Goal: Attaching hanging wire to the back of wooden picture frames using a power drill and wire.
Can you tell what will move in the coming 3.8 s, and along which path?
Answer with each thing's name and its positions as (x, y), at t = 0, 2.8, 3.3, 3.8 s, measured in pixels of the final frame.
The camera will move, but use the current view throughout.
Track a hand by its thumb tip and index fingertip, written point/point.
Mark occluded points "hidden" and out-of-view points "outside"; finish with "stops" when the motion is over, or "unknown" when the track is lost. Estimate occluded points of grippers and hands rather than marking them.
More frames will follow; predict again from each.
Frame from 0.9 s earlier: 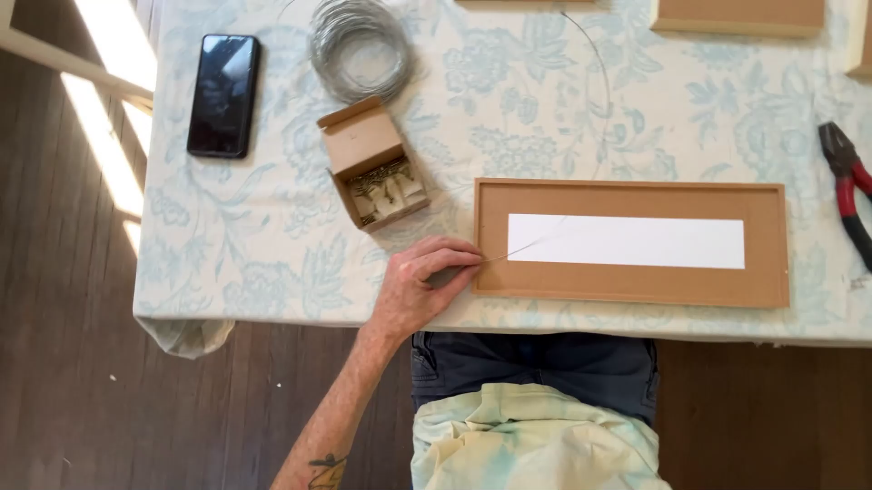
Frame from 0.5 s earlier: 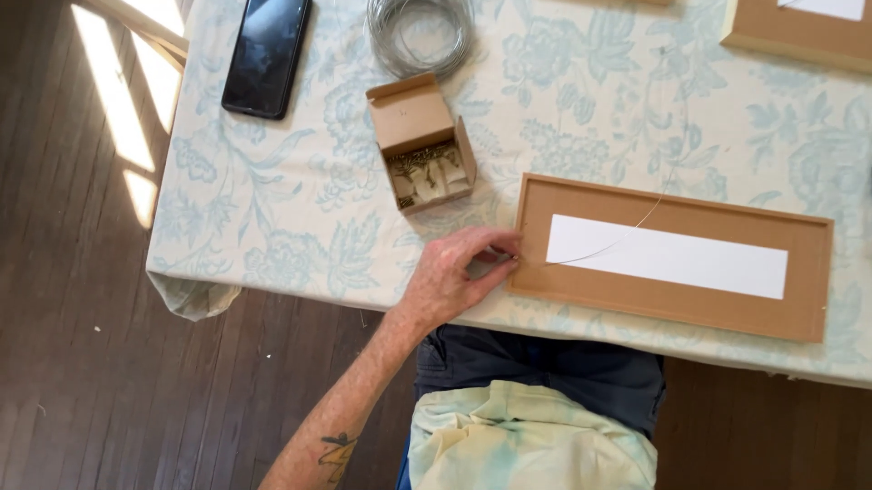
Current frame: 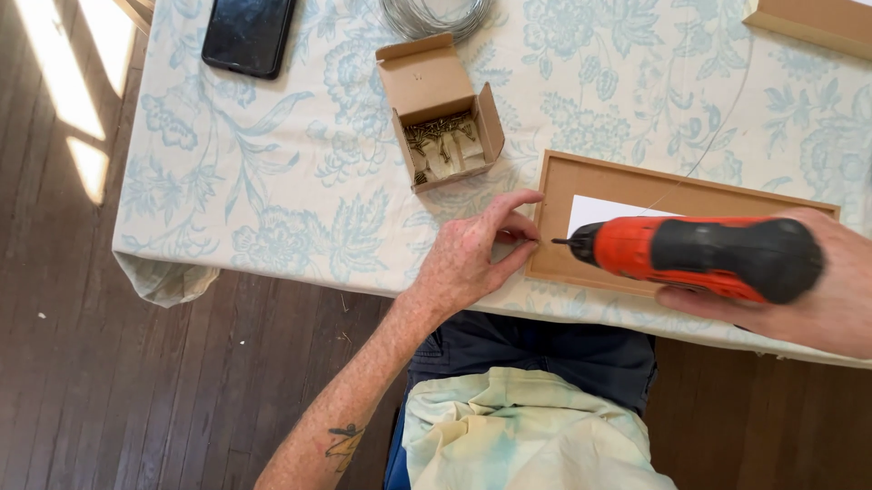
wooden picture frame with white label: (677, 225) (685, 243) stops
red and black cordless drill: (708, 256) hidden hidden (617, 230)
left hand: (529, 246)/(539, 198) (543, 257)/(538, 194) (545, 251)/(540, 199) (541, 250)/(538, 201)

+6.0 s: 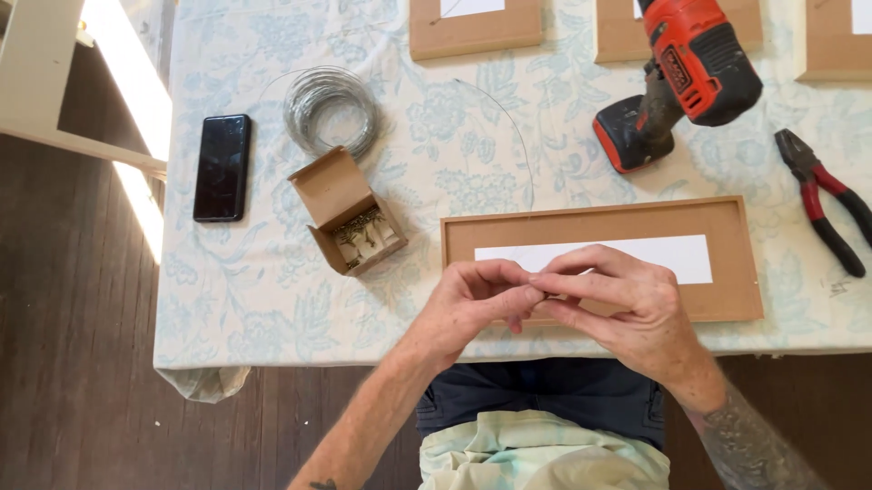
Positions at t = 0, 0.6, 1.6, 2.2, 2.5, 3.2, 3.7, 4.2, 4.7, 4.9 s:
cut length of thin hanging wire: (527, 170) (528, 168) (583, 320) (593, 326) (585, 329) (574, 330) (587, 337) (578, 341) (574, 342) (614, 352)
small brass screw: (531, 283) (616, 204) (717, 205) (723, 219) (716, 221) (731, 238) (757, 246) (750, 261) (714, 277) (710, 281)
left hand: (540, 294)/(543, 285) (540, 196)/(517, 166) (677, 278)/(689, 258) (723, 261)/(723, 275) (731, 266)/(720, 283) (731, 290)/(706, 283) (734, 283)/(732, 276) (742, 292)/(726, 289) (714, 334)/(691, 297) (563, 272)/(534, 250)
right hand: (540, 302)/(532, 283) (614, 215)/(619, 196) (729, 206)/(739, 191) (720, 220)/(743, 207) (712, 222)/(737, 210) (734, 241)/(748, 231) (796, 235)/(771, 232) (752, 267)/(760, 252) (719, 283)/(728, 270) (716, 286)/(720, 281)

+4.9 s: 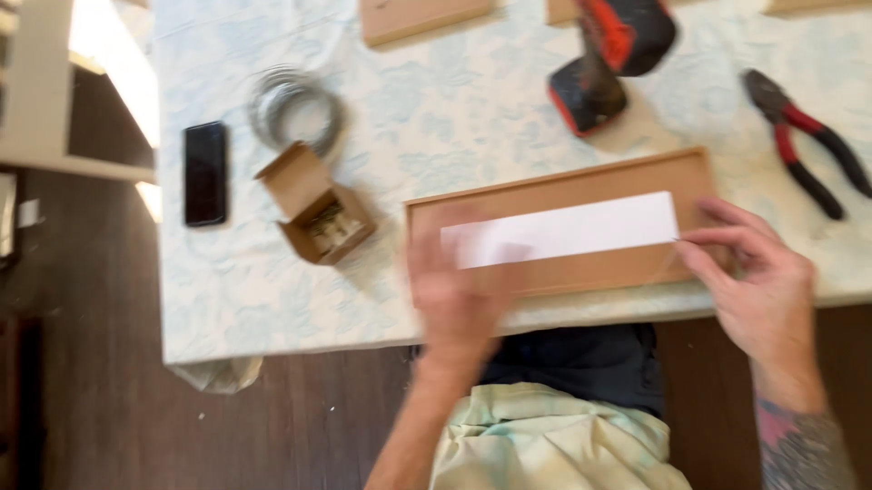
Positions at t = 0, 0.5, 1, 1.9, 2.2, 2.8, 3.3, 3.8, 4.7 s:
wooden picture frame with white label: (561, 230) (561, 230) (554, 232) (456, 243) stops
small open cardboard box of screws: (317, 208) (352, 175) (351, 133) stops
cut length of thin hanging wire: (579, 320) (561, 319) (556, 311) (473, 276) (477, 272) (475, 271) (474, 269) (469, 274) (461, 274)
small brass screw: (676, 240) (672, 241) (676, 238) (617, 248) (618, 247) (617, 241) (613, 240) (608, 240) (609, 248)
left hand: (514, 243)/(481, 223) (382, 217)/(319, 179) (414, 227)/(413, 202) (600, 262)/(608, 255) (598, 261)/(609, 253) (604, 251)/(604, 247) (603, 251)/(600, 248) (599, 254)/(600, 251) (604, 245)/(596, 248)
right hand: (683, 244)/(686, 239) (679, 246)/(683, 238) (678, 246)/(683, 237) (616, 249)/(620, 246) (620, 249)/(624, 245) (626, 243)/(616, 238) (622, 239)/(619, 237) (619, 240)/(614, 241) (566, 52)/(576, 13)

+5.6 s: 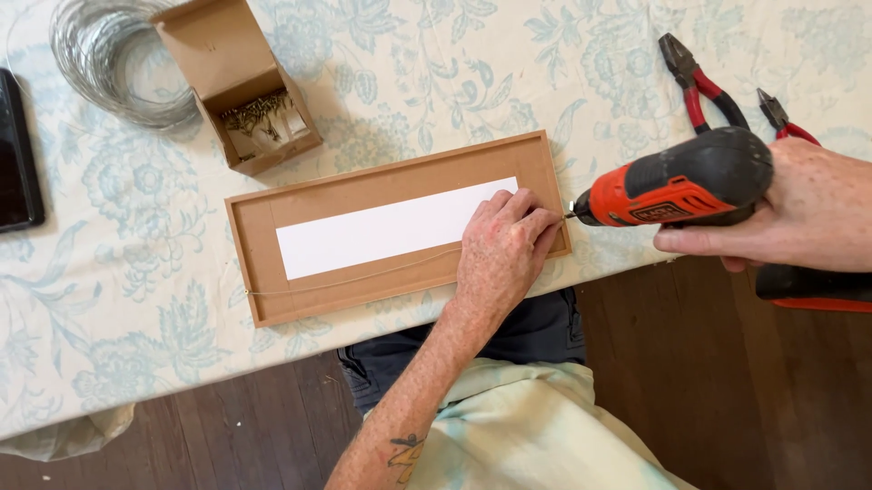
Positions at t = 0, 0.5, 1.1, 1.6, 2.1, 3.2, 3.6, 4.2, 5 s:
red and black cordless drill: (688, 188) (676, 185) (674, 189) (659, 190) (652, 179) (677, 184) (668, 183) (669, 183) (647, 185)
right hand: (660, 246)/(653, 222) (652, 245)/(652, 231) (654, 247)/(654, 232) (646, 247)/(665, 230) (641, 237)/(669, 223) (664, 241)/(704, 248) (661, 240)/(706, 246) (662, 238)/(720, 251) (654, 231)/(724, 212)

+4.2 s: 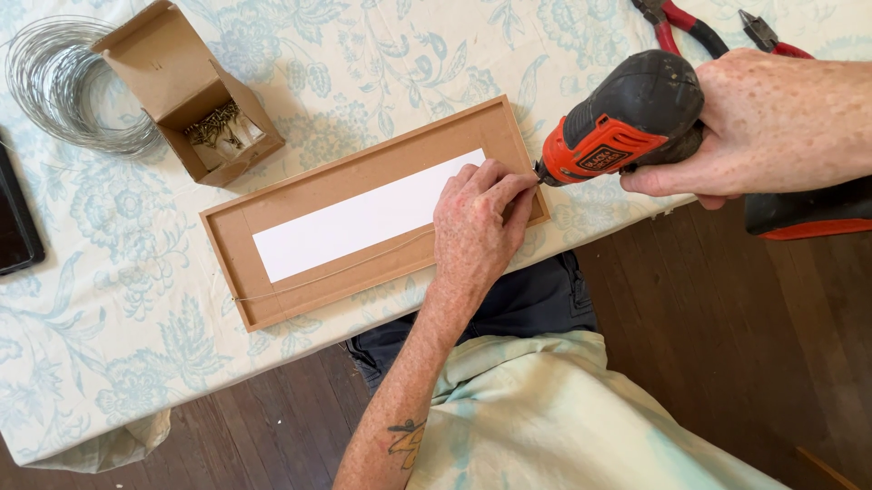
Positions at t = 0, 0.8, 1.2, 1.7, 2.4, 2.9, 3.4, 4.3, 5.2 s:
red and black cordless drill: (627, 125) (594, 131) (583, 130) (592, 128) (594, 129) (593, 130) (592, 131) (590, 128) hidden
right hand: (636, 186)/(700, 191) (627, 180)/(697, 147) (619, 186)/(664, 173) (622, 182)/(664, 163) (621, 183)/(665, 160) (621, 182)/(652, 163) (621, 181)/(661, 157) (622, 179)/(668, 147) unknown

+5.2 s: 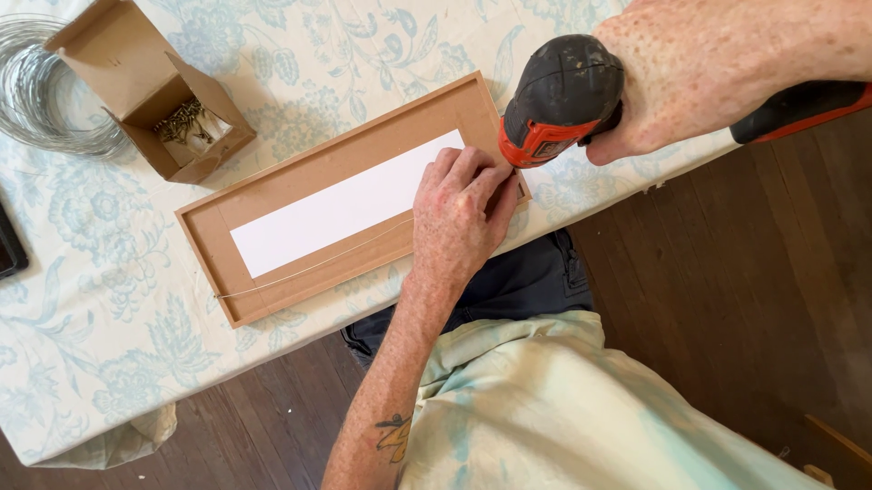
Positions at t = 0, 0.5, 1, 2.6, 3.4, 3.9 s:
wooden picture frame with white label: (352, 201) (352, 201) (352, 201) (402, 187) (372, 200) (372, 199)
red and black cordless drill: hidden hidden (565, 114) (504, 45) (371, 182) (305, 224)
cut length of thin hanging wire: (364, 244) (365, 244) (364, 242) (420, 220) hidden hidden
left hand: (512, 178)/(509, 176) (509, 175)/(506, 177) (511, 175)/(506, 175) (292, 301)/(189, 284) (279, 293)/(261, 288) (274, 291)/(260, 290)

